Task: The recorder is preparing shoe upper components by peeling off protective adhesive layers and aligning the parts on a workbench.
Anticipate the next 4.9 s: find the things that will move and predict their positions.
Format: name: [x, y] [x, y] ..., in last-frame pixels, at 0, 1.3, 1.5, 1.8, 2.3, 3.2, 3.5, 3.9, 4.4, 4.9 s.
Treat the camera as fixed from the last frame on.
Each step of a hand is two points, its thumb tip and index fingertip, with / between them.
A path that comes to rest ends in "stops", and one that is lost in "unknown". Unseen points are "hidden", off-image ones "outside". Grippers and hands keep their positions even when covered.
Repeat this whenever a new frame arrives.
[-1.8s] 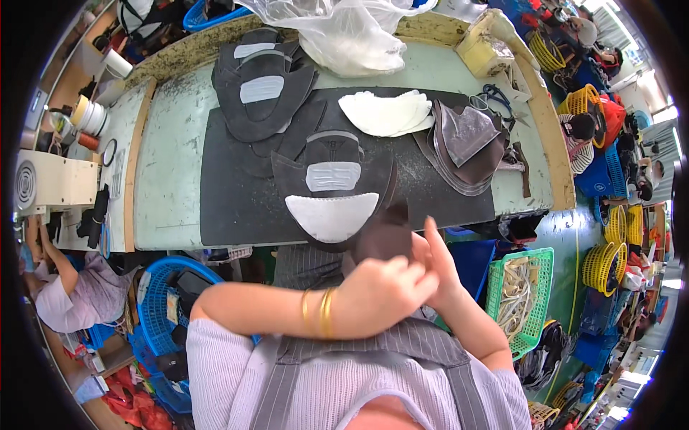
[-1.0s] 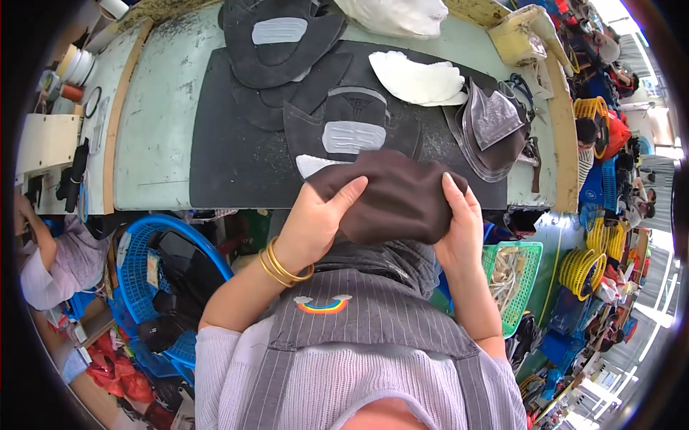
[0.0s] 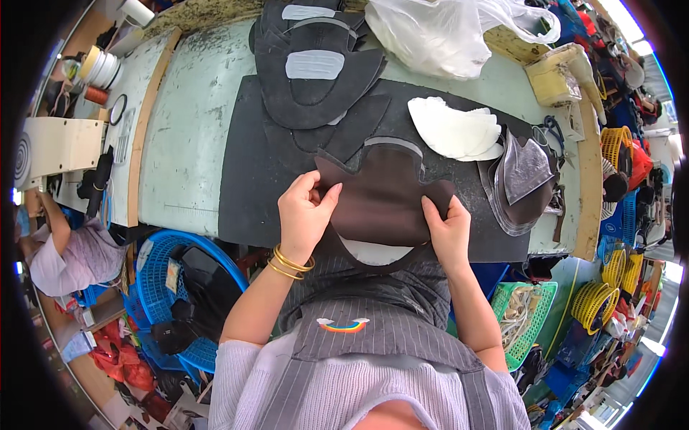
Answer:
black shoe upper with grey patch: [314, 73] [314, 73] [314, 73] [323, 76] [383, 211] [379, 201] stops
white crescent toe stiffener: hidden hidden hidden [461, 137] [466, 132] [472, 194] [412, 209] [341, 168] [405, 210] [405, 273]
white crescent toe stiffener: hidden hidden hidden hidden hidden hidden [436, 173] [450, 95] [464, 104] [464, 104]
left hand: [338, 187]/[328, 177] [345, 213]/[347, 177] [343, 153]/[342, 140] [316, 45]/[306, 30] [358, 129]/[345, 110] [457, 180]/[452, 161] [382, 157]/[381, 160] [309, 157]/[316, 154] [386, 202]/[390, 197] [354, 201]/[371, 197]
right hand: [425, 200]/[424, 198] [364, 280]/[345, 233] [372, 295]/[354, 255] [371, 279]/[358, 245] [425, 129]/[435, 130] [463, 169]/[459, 163] [479, 150]/[476, 146] [474, 120]/[476, 111] [401, 209]/[394, 193] [509, 231]/[506, 242]

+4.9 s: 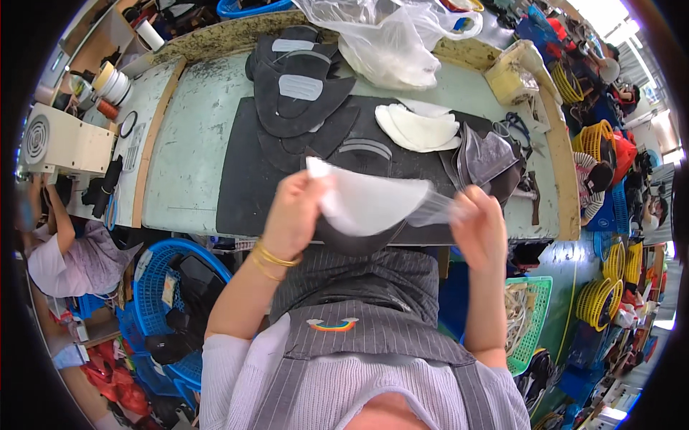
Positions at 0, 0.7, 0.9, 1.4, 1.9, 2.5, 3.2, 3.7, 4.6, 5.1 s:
brown fabric shoe lining: [488, 157] [488, 157] [488, 157] [485, 155] [489, 158] [413, 165] [402, 174] [394, 184] [396, 244] [401, 252]
white crescent toe stiffener: [366, 202] [349, 221] [346, 224] [382, 213] stops
left hand: [332, 176]/[346, 176] [338, 212]/[330, 194] [337, 213]/[328, 195] [371, 269]/[375, 230] [474, 215]/[485, 181] [405, 166]/[418, 164] [395, 184]/[401, 175] [410, 193]/[413, 189] [382, 205]/[387, 221] [421, 320]/[410, 300]
right hand: [473, 199]/[473, 208] [388, 215]/[396, 208] [389, 223]/[397, 207] [447, 190]/[459, 183] [484, 188]/[482, 188] [423, 171]/[429, 151] [410, 202]/[408, 169] [429, 197]/[427, 191] [466, 263]/[459, 269] [452, 238]/[416, 226]

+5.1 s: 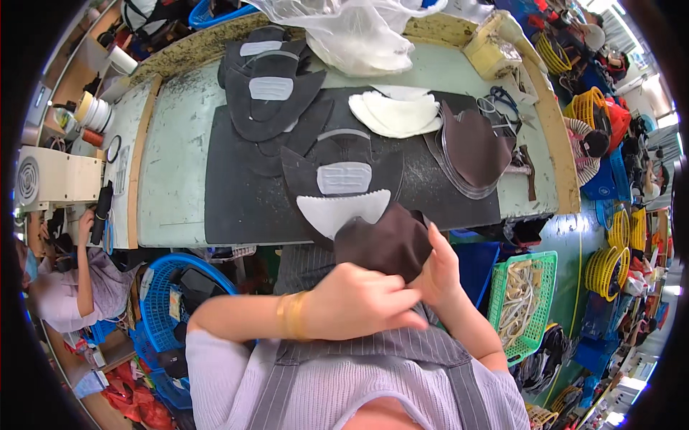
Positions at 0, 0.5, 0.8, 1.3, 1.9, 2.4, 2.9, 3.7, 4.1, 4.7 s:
brown fabric shoe lining: [385, 245] [360, 214] [347, 176] [350, 183] [353, 181] [344, 190] [344, 190] [344, 190] hidden hidden
black shoe upper with grey patch: [270, 95] [270, 95] [270, 95] [270, 95] [270, 95] [270, 95] [283, 98] [260, 90] [347, 186] [335, 173]
white crescent toe stiffener: [401, 92] [401, 92] [401, 92] [401, 92] [401, 92] [401, 92] [401, 92] [401, 92] [404, 88] [412, 80]
left hand: [412, 315]/[399, 295] [330, 203]/[334, 197] [304, 165]/[304, 166] [309, 181]/[300, 175] [331, 227]/[339, 194] [296, 171]/[323, 180] [290, 83]/[281, 67] [236, 59]/[227, 44] [341, 146]/[335, 136] [390, 154]/[386, 138]
right hand: [440, 225]/[401, 216] [412, 202]/[391, 187] [385, 167]/[384, 162] [384, 175]/[383, 173] [403, 175]/[407, 175] [367, 171]/[362, 157] [367, 245]/[356, 231] [392, 92]/[405, 92] [389, 114]/[394, 108] [431, 90]/[432, 89]

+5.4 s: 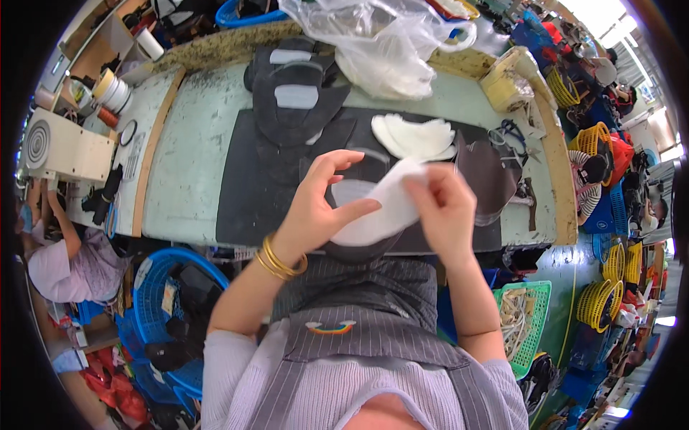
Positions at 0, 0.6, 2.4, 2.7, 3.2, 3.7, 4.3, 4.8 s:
brown fabric shoe lining: [488, 174] [488, 174] [474, 170] [404, 164] [393, 189] [407, 212] [394, 236] [420, 245]
white crescent toe stiffener: [382, 206] [352, 232] [363, 232] stops
clear backing film: hidden hidden hidden hidden hidden [428, 208] [408, 237] hidden
left hand: [371, 199]/[366, 177] [333, 226]/[327, 219] [442, 171]/[451, 170] [389, 190]/[399, 185] [393, 208]/[400, 205] [412, 209]/[408, 206] [384, 199]/[391, 215] [439, 311]/[438, 294]
right hand: [406, 187]/[411, 175] [384, 237]/[392, 216] [455, 187]/[465, 171] [403, 210]/[404, 183] [407, 230]/[410, 205] [438, 203]/[440, 195] [429, 239]/[428, 237] [463, 263]/[417, 259]

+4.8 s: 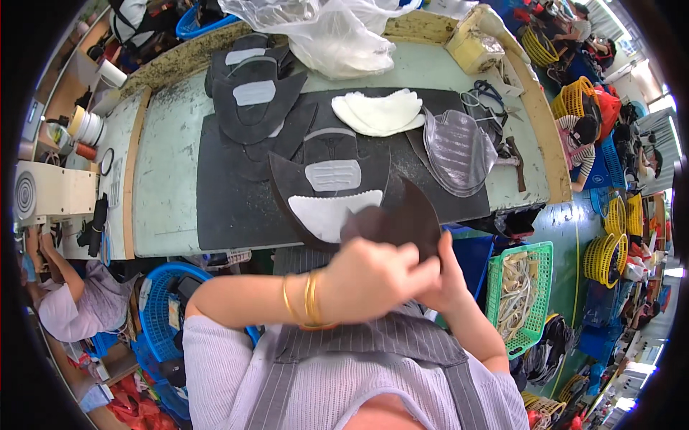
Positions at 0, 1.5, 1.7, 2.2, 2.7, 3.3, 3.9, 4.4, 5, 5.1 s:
brown fabric shoe lining: [396, 224] [341, 180] [341, 181] [342, 182] [332, 199] [338, 179] [338, 179] [338, 179] hidden hidden
black shoe upper with grey patch: [254, 98] [254, 98] [254, 98] [254, 98] [254, 98] [254, 98] [254, 98] [228, 94] [339, 184] [339, 186]
left hand: [422, 292]/[420, 274] [293, 182]/[286, 177] [293, 187]/[281, 173] [306, 226]/[323, 200] [265, 168]/[288, 179] [329, 249]/[340, 206] [278, 101]/[273, 92] [207, 75]/[196, 72] [333, 142]/[322, 134] [333, 142]/[322, 134]
right hand: [446, 237]/[397, 239] [375, 174]/[370, 170] [373, 175]/[369, 168] [391, 176]/[397, 175] [325, 202]/[315, 173] [379, 222]/[374, 210] [323, 243]/[316, 199] [325, 238]/[319, 199] [368, 171]/[369, 160] [361, 167]/[363, 156]

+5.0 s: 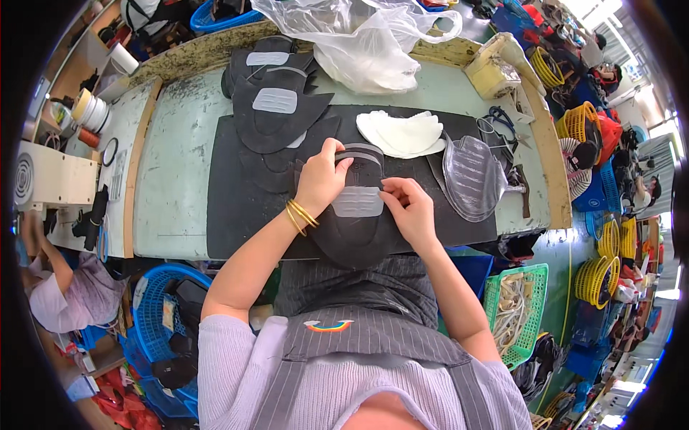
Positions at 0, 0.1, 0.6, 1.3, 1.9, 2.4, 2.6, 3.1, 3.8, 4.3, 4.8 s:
white crescent toe stiffener: hidden hidden [397, 138] [408, 134] [400, 189] [305, 185] [288, 186] [391, 199] [366, 281] [384, 272] [356, 240]
white crescent toe stiffener: hidden hidden hidden hidden [413, 192] [400, 132] [409, 130] stops
left hand: [351, 161]/[341, 152] [351, 162]/[341, 153] [350, 161]/[341, 152] [384, 149]/[378, 150] [393, 166]/[395, 174] [272, 174]/[280, 170] [262, 176]/[261, 179] [326, 216]/[319, 188] [345, 278]/[342, 276] [349, 269]/[349, 262] [333, 224]/[327, 214]
right hand: [385, 194]/[387, 183] [378, 189]/[380, 178] [410, 209]/[412, 207] [445, 116]/[442, 117] [420, 161]/[410, 161] [412, 146]/[418, 140] [423, 259]/[424, 255] [416, 209]/[405, 201] [347, 213]/[349, 209] [414, 317]/[411, 268] [381, 247]/[388, 213]

